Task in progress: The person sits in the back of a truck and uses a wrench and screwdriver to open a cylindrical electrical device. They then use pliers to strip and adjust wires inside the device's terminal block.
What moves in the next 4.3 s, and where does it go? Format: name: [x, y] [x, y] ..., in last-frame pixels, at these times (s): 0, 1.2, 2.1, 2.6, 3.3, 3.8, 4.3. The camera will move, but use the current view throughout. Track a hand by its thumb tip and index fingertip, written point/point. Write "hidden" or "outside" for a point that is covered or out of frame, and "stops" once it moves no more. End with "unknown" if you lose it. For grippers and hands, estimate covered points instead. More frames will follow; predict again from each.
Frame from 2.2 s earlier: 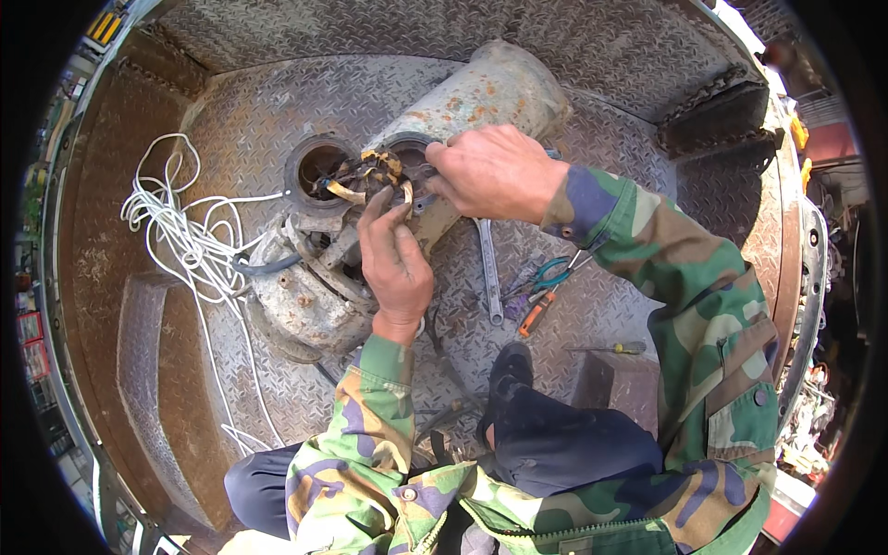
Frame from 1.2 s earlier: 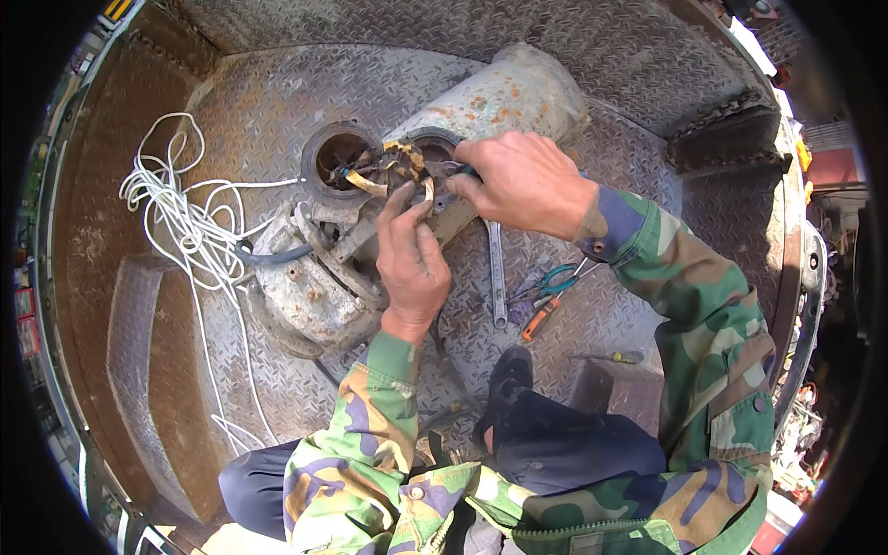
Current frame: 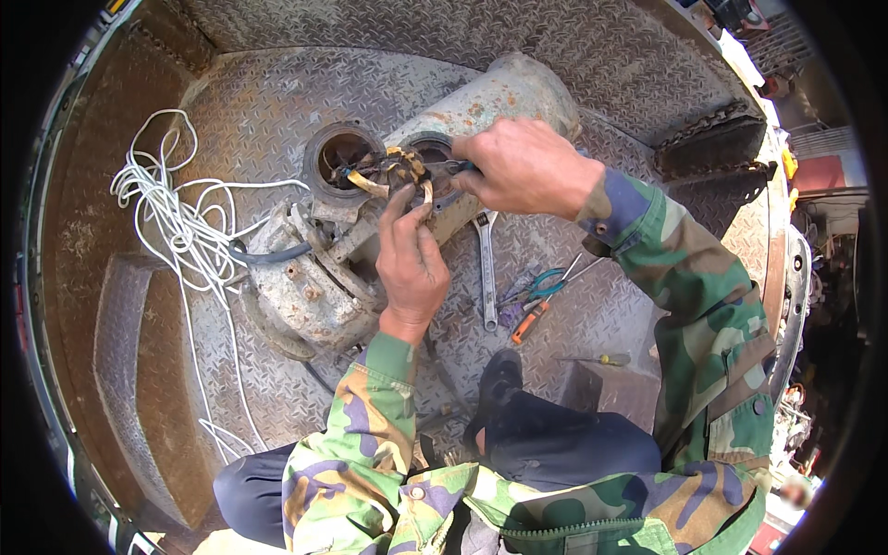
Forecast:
teal-handled utility knife: [486, 165] [480, 145] [481, 148] [482, 151] [489, 205] [472, 238] [469, 233]
round metal terminal cap: [344, 162] [344, 162] [344, 162] [344, 162] [330, 164] [333, 177] [338, 180]
left hand: [421, 226]/[424, 204] [425, 225]/[431, 203] [421, 226]/[426, 206] [424, 224]/[416, 202] [341, 166]/[322, 167] [333, 176]/[312, 176] [339, 183]/[312, 178]
right hand: [466, 181]/[480, 167] [465, 164]/[476, 145] [355, 62]/[365, 51] [460, 180]/[470, 145] [466, 170]/[459, 183] [447, 186]/[438, 221] [445, 184]/[434, 205]

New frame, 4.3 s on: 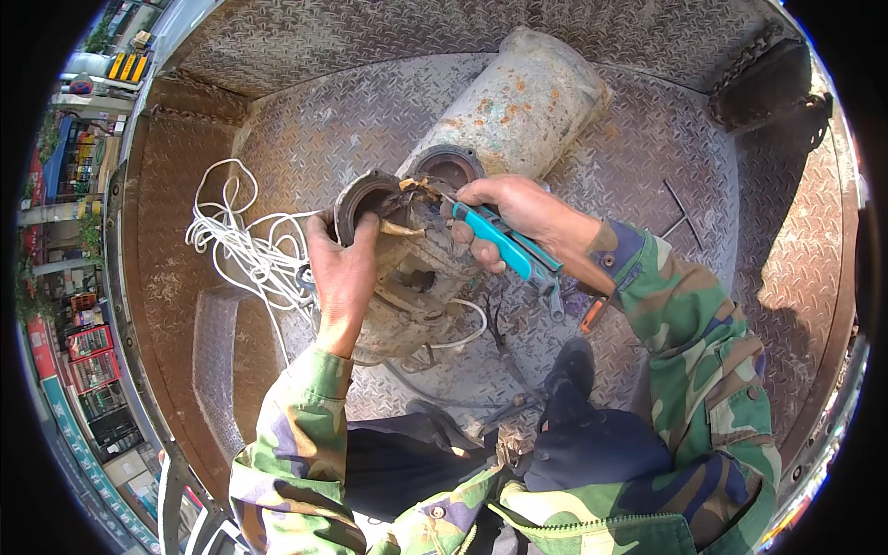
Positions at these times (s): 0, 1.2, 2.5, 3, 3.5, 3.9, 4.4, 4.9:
teal-handled utility knife: [495, 240] [513, 245] [448, 227] [583, 184] [453, 225] [445, 219] [572, 193] [451, 215]
left hand: [368, 213]/[348, 210] [373, 231]/[368, 219] stops
right hand: [463, 196]/[456, 219] [475, 209]/[476, 212] [423, 239]/[457, 227] [561, 183]/[579, 183] [438, 239]/[462, 222] [429, 233]/[457, 220] [545, 195]/[559, 183] [438, 228]/[463, 210]

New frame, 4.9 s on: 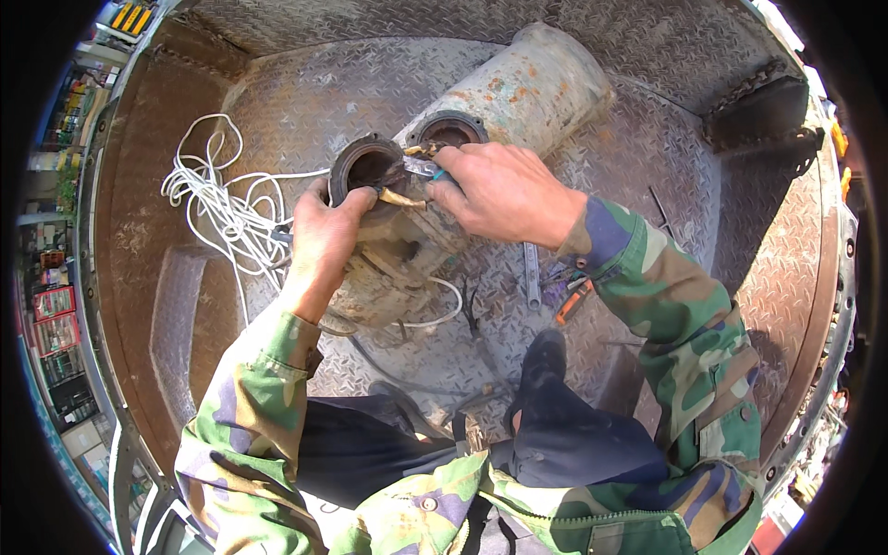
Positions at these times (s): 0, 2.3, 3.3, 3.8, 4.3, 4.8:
teal-handled utility knife: [451, 179] [453, 225] [472, 225] [473, 222] [474, 217] [467, 226]
right hand: [437, 189]/[462, 177] [433, 167]/[423, 190] [452, 170]/[439, 197] [450, 168]/[436, 191] [444, 164]/[443, 187] [429, 169]/[447, 194]

